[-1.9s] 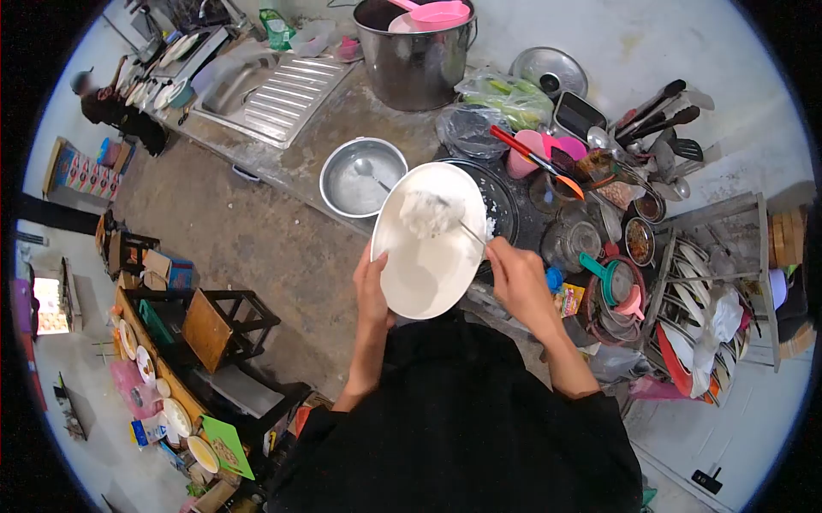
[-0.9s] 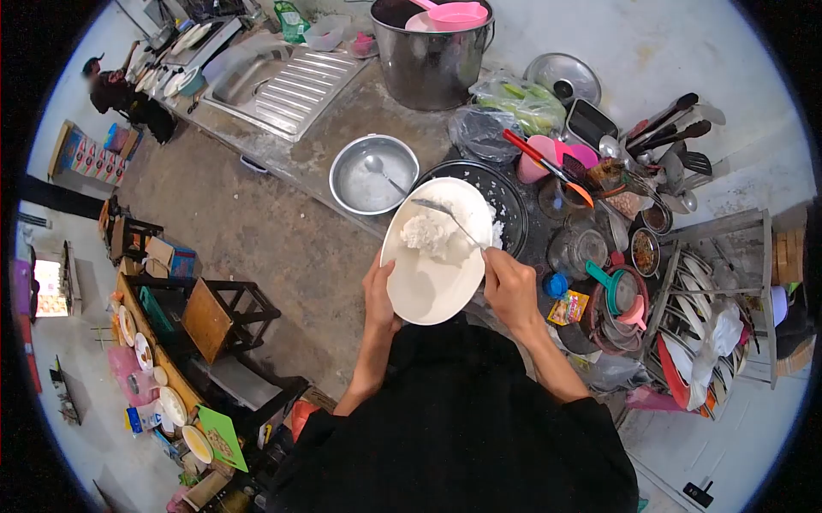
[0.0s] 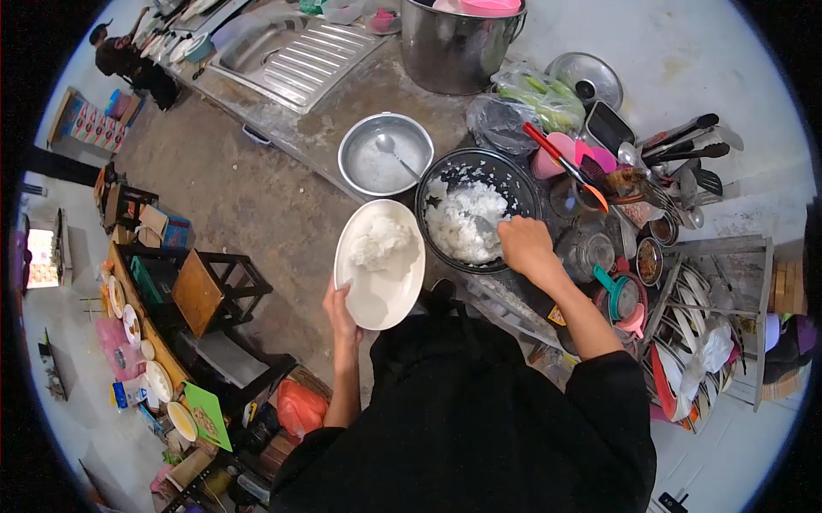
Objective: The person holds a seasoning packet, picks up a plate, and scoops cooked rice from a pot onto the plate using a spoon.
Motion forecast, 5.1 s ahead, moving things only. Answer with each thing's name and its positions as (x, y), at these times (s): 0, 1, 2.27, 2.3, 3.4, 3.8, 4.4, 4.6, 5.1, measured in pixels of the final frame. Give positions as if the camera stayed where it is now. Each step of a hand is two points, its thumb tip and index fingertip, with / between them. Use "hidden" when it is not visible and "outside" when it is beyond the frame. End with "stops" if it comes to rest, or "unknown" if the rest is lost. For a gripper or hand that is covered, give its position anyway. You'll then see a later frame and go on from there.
white oval plate: (380, 264) (375, 242) (348, 244) (345, 244) (457, 228) (442, 227) (409, 210) stops
metal serving spoon: (491, 227) (464, 227) (480, 223) (482, 224) (505, 231) (493, 224) (471, 214) (469, 212) (456, 205)
left hand: (347, 286)/(346, 265) (346, 268)/(337, 243) (318, 273)/(313, 250) (314, 273)/(310, 250) (409, 243)/(416, 218) (395, 242)/(403, 219) (359, 223)/(373, 201) (359, 217)/(374, 197) (358, 214)/(373, 196)
right hand: (507, 238)/(508, 237) (476, 236)/(476, 236) (494, 229)/(502, 240) (495, 229)/(505, 242) (525, 264)/(528, 255) (517, 259)/(521, 251) (493, 253)/(495, 244) (491, 250)/(493, 241) (481, 247)/(481, 242)

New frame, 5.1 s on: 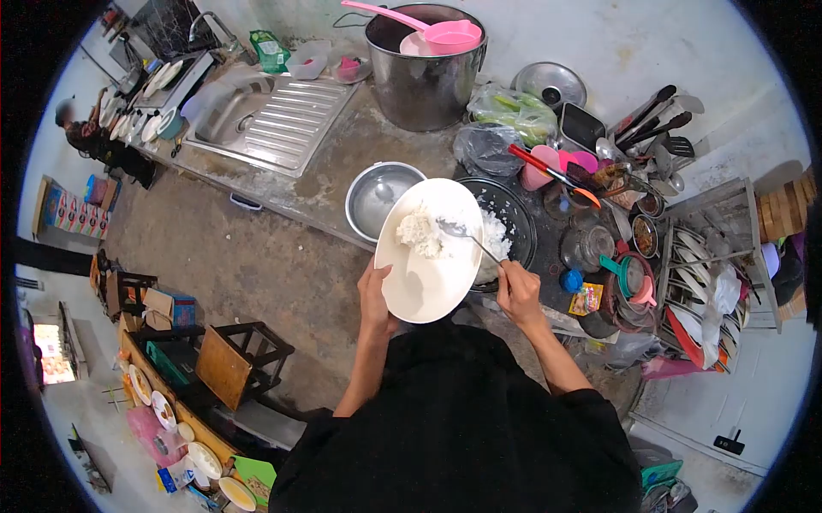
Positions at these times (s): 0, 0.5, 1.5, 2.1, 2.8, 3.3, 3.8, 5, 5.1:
white oval plate: (429, 251) (419, 249) (421, 256) (417, 262) (410, 262) (357, 276) (393, 306) (403, 302) (405, 302)
metal serving spoon: (473, 239) (476, 245) (458, 242) (484, 248) (479, 233) (505, 239) (471, 215) (472, 252) (470, 253)
left hand: (388, 267)/(396, 246) (376, 266)/(388, 247) (379, 273)/(391, 259) (370, 276)/(388, 266) (367, 280)/(384, 269) (322, 303)/(331, 286) (360, 324)/(364, 306) (379, 327)/(376, 306) (379, 326)/(375, 304)
right hand: (503, 270)/(503, 265) (508, 265)/(512, 271) (499, 256)/(501, 264) (521, 253)/(522, 256) (520, 249)/(521, 257) (537, 254)/(537, 250) (495, 225)/(488, 216) (484, 264)/(480, 259) (479, 263)/(478, 263)

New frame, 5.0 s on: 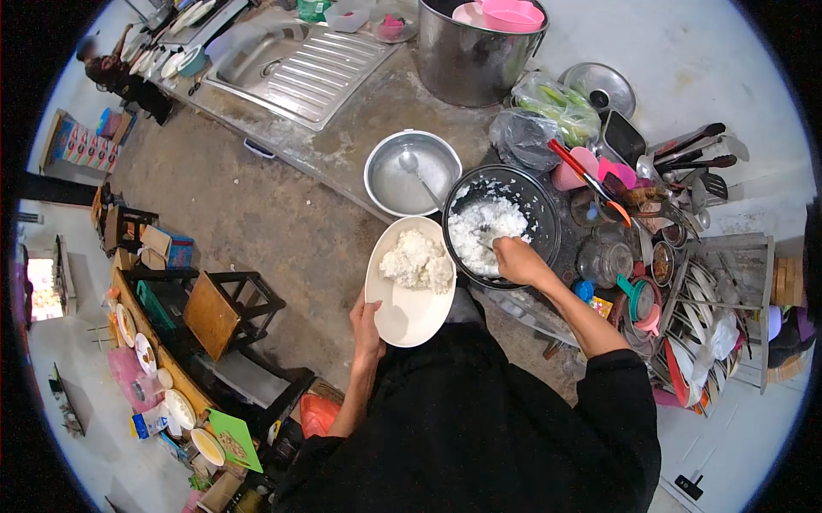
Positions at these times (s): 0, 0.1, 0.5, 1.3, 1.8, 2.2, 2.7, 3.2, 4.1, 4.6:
white oval plate: (410, 282) (412, 282) (415, 277) (401, 275) (428, 254) (461, 246) (457, 244) (458, 246) (445, 248) (449, 252)
metal serving spoon: (491, 242) (488, 244) (490, 247) (503, 233) (529, 248) (484, 254) (481, 253) (477, 255) (501, 275) (482, 268)
left hand: (380, 304)/(380, 281) (380, 303)/(379, 279) (381, 300)/(379, 274) (368, 297)/(365, 272) (387, 271)/(393, 246) (414, 252)/(423, 235) (414, 260)/(422, 229) (413, 268)/(421, 233) (400, 264)/(420, 244) (400, 268)/(420, 248)
right hand: (501, 258)/(497, 252) (497, 256)/(495, 255) (500, 254)/(500, 264) (518, 244)/(519, 253) (550, 272)/(550, 284) (512, 298)/(512, 290) (509, 293)/(511, 285) (505, 295)/(507, 287) (540, 291)/(542, 288) (522, 289)/(524, 284)

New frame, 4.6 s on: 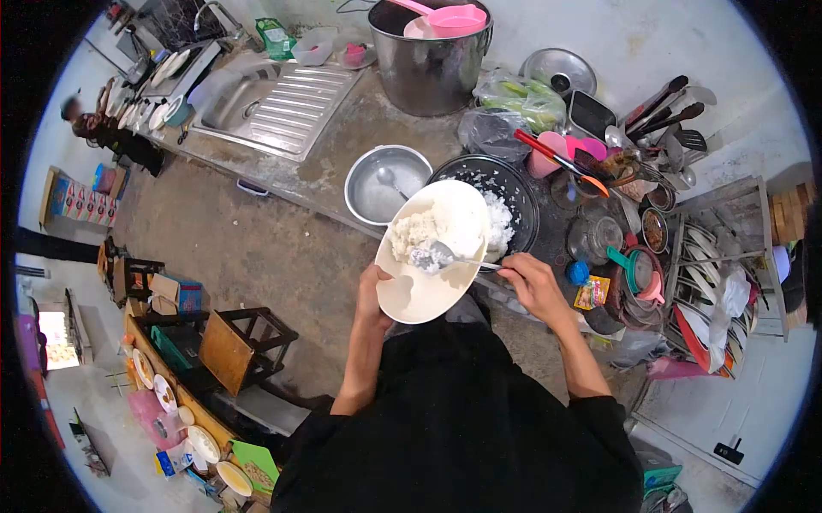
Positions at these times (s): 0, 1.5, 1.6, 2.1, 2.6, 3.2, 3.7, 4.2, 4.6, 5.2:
white oval plate: (432, 251) (418, 252) (419, 255) (379, 267) (397, 289) (396, 280) (398, 280) (400, 278) (402, 282) (387, 286)
metal serving spoon: (461, 259) (445, 252) (448, 237) (519, 222) (506, 230) (495, 227) (472, 224) (473, 220) (475, 221) (484, 220)
left hand: (387, 273)/(404, 253) (376, 279)/(386, 251) (378, 281)/(387, 252) (347, 299)/(352, 269) (365, 317)/(367, 290) (363, 307)/(367, 277) (364, 305)/(365, 275) (369, 304)/(366, 273) (369, 307)/(370, 279) (356, 315)/(359, 288)
right hand: (503, 273)/(505, 268) (498, 268)/(505, 271) (500, 260)/(506, 264) (550, 244)/(548, 243) (522, 236)/(524, 238) (507, 238)/(511, 236) (485, 237)/(487, 239) (485, 229)/(487, 233) (488, 227)/(490, 232) (506, 224)/(512, 234)

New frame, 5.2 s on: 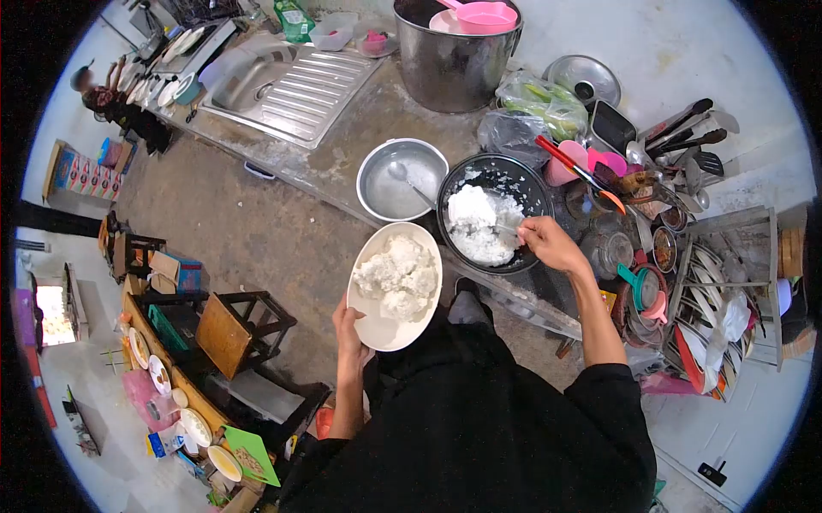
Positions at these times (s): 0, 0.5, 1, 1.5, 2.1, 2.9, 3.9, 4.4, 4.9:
white oval plate: (394, 286) (418, 254) (470, 231) (459, 231) (454, 238) (399, 257) (407, 294) (407, 294) (418, 298)
metal serving spoon: (500, 227) (545, 226) (490, 240) (473, 236) (497, 221) (543, 226) (524, 230) (520, 202) (503, 228)
left hand: (361, 314)/(366, 285) (375, 280)/(384, 251) (425, 254)/(435, 219) (414, 256)/(422, 220) (412, 274)/(419, 226) (360, 294)/(364, 252) (366, 322)/(374, 288) (366, 321)/(373, 288) (384, 330)/(384, 296)
right hand: (522, 233)/(527, 244) (572, 243)/(574, 255) (522, 275)/(524, 272) (507, 272)/(510, 268) (530, 263)/(528, 268) (554, 254)/(553, 243) (536, 235)/(539, 236) (546, 216)/(545, 215) (528, 246)/(527, 242)

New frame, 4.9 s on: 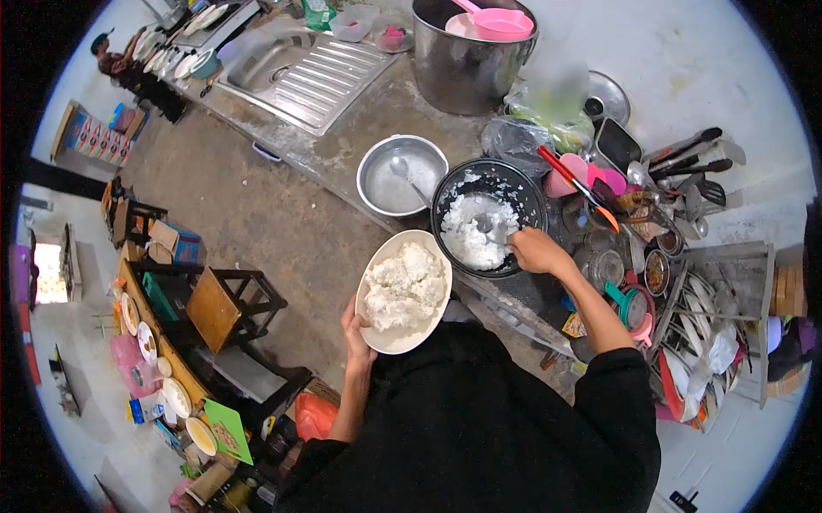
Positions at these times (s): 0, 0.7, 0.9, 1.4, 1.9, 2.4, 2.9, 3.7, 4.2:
metal serving spoon: (496, 233) (481, 236) (479, 233) stops
left hand: (367, 320)/(371, 287) (388, 330)/(379, 295) (386, 327)/(375, 294) (385, 324)/(376, 292) (382, 342)/(373, 307) (385, 335)/(376, 298) (388, 328)/(380, 294) (392, 330)/(385, 298) (393, 330)/(385, 300)
right hand: (518, 254)/(518, 250) (495, 238)/(501, 241) (486, 233)/(492, 238) (492, 231)/(495, 230) (496, 225)/(492, 219) (486, 230)/(491, 225) (490, 230)/(497, 228) stops

